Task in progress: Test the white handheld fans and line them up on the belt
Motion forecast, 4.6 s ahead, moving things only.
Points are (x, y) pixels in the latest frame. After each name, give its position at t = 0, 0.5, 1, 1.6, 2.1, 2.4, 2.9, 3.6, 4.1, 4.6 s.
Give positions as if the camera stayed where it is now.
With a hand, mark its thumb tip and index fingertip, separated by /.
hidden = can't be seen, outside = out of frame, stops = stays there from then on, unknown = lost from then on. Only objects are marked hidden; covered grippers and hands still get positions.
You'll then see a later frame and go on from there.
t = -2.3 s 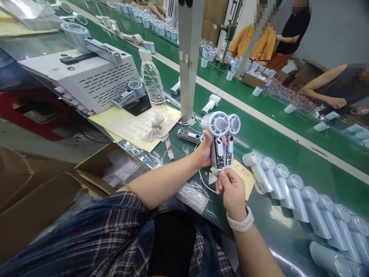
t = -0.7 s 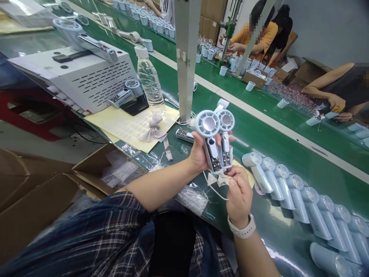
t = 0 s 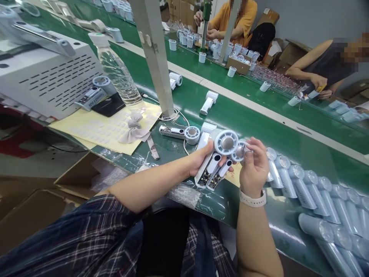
white handheld fan: (217, 157) (217, 163) (215, 159) (215, 158) (220, 152) (214, 132) (221, 136) stops
white handheld fan: (228, 163) (225, 171) (226, 169) (225, 166) (241, 138) (245, 150) (244, 151) stops
small pale wiping cloth: (247, 149) (247, 158) (242, 162) (244, 154) (226, 162) (213, 167) stops
left hand: (207, 137)/(217, 164) (212, 146)/(216, 172) (209, 143)/(215, 171) (208, 140)/(216, 166) (219, 163)/(225, 145) (219, 142)/(219, 133) (224, 154)/(223, 142) (221, 146)/(218, 139) (224, 149)/(220, 143) (223, 150)/(219, 140)
right hand: (248, 151)/(248, 146) (237, 163)/(235, 145) (242, 160)/(236, 143) (252, 148)/(236, 138) (223, 165)/(229, 147) (234, 159)/(236, 153) stops

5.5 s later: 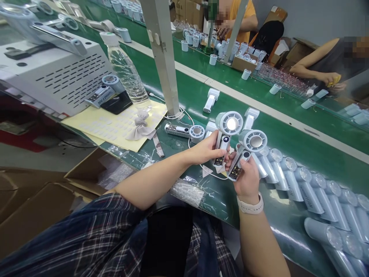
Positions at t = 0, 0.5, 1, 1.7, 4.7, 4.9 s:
white handheld fan: (225, 137) (228, 142) (227, 142) (226, 144) (205, 140) (215, 152)
white handheld fan: (247, 153) (248, 154) (248, 155) (249, 159) (300, 226) (311, 229)
left hand: (231, 153)/(225, 143) (225, 140)/(223, 137) (227, 150)/(229, 139) (224, 148)/(227, 140) (212, 120)/(211, 127) (225, 129)/(221, 137)
right hand: (239, 157)/(238, 154) (257, 153)/(239, 147) (256, 154)/(245, 150) (256, 157)/(246, 155) (300, 230)/(299, 210) (313, 215)/(323, 196)

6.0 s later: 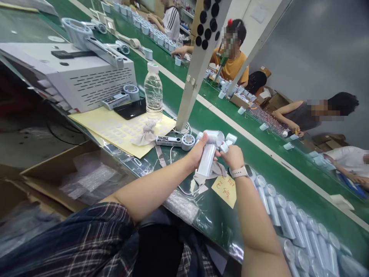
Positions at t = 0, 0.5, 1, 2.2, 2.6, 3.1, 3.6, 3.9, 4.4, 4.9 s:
white handheld fan: (208, 153) (204, 148) (207, 152) (215, 156) (215, 158) (214, 157) (212, 153) (210, 152) (213, 152) (217, 157)
white handheld fan: (230, 140) (226, 141) (222, 161) hidden (221, 161) stops
small pale wiping cloth: (214, 171) (214, 171) (214, 171) (203, 185) (202, 185) (200, 184) (209, 187) (209, 187) (205, 187) (203, 189)
left hand: (204, 128)/(222, 145) (194, 128)/(213, 141) (202, 133)/(215, 142) (221, 147)/(214, 144) (222, 149)/(214, 147) (222, 147)/(216, 145) (216, 137)/(215, 141) (213, 134)/(215, 140) (213, 138)/(216, 139) (223, 149)/(216, 146)
right hand: (222, 153)/(226, 152) (217, 149)/(219, 146) (217, 171)/(217, 167) (204, 176)/(201, 173) (204, 171)/(203, 171) (204, 170)/(202, 170) (221, 171)/(218, 172) (218, 181)/(216, 187) (210, 174)/(212, 163) (199, 175)/(203, 173)

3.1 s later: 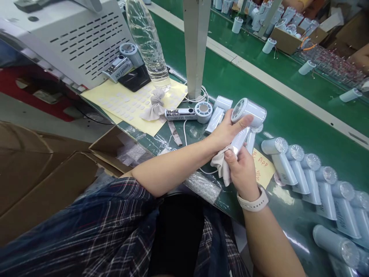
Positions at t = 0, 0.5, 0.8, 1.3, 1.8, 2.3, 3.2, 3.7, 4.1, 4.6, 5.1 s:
white handheld fan: (242, 129) (238, 124) (236, 123) (240, 122) (246, 129) (237, 123) (315, 201) (264, 195) (287, 192) (329, 238) (358, 267)
white handheld fan: (218, 115) (218, 115) (218, 115) (218, 115) (218, 115) (218, 115) (218, 115) (218, 115) (226, 109) (226, 113) (227, 112)
small pale wiping cloth: (222, 165) (235, 168) (235, 168) (229, 169) (226, 170) (222, 173) (219, 168) stops
left hand: (256, 113)/(244, 112) (246, 96)/(244, 106) (241, 91)/(243, 104) (241, 97)/(246, 102) (258, 116)/(246, 112) (231, 89)/(252, 108) (275, 144)/(279, 134) (247, 118)/(246, 114) (233, 129)/(232, 122) (231, 137)/(225, 124) (232, 135)/(227, 123)
right hand: (226, 148)/(225, 146) (252, 148)/(248, 149) (247, 161)/(244, 166) (235, 154)/(239, 138) (220, 154)/(226, 150) (224, 167)/(225, 159) (261, 179)/(276, 164) (250, 199)/(254, 191) (266, 192)/(263, 181) (336, 263)/(292, 204) outside/(311, 220)

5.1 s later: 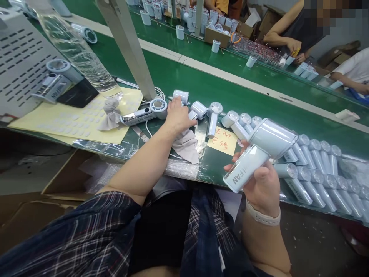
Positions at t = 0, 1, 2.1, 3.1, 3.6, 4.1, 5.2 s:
white handheld fan: (259, 154) (267, 176) (276, 173) stops
white handheld fan: (180, 100) (191, 106) hidden (178, 94) (182, 98) (175, 92) (169, 92)
white handheld fan: (213, 119) (213, 119) (207, 109) (203, 94) (204, 114) (199, 111) (195, 96)
white charging cable: (148, 128) (148, 128) (148, 128) (148, 128) (148, 128) (148, 128) (175, 156)
left hand: (195, 121)/(188, 112) (186, 100)/(197, 103) unknown
right hand: (264, 168)/(244, 147) (269, 181)/(270, 175) (204, 127)/(199, 117) (205, 116)/(198, 118) (202, 122)/(204, 105) unknown

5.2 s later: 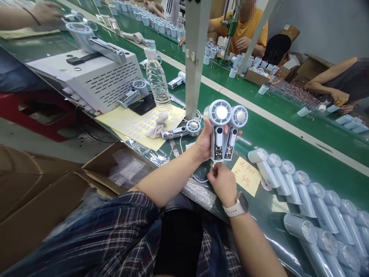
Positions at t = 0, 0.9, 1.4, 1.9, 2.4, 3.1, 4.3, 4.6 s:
white handheld fan: (219, 129) (223, 132) (216, 129) (219, 131) (228, 135) (240, 141) stops
white handheld fan: (234, 132) (236, 131) (232, 131) (235, 130) (268, 146) (270, 156) (259, 157) (258, 156)
white charging cable: (199, 180) (209, 175) (209, 173) (220, 174) (217, 175) stops
left hand: (207, 110)/(225, 131) (211, 124)/(227, 140) (204, 114)/(223, 135) (209, 119)/(230, 134) unknown
right hand: (213, 170)/(213, 171) (225, 161)/(219, 170) (228, 160)/(224, 171) (233, 159)/(227, 168) (250, 163)/(252, 155) (257, 165)/(258, 157) (252, 163)/(252, 160) (251, 162)/(253, 157)

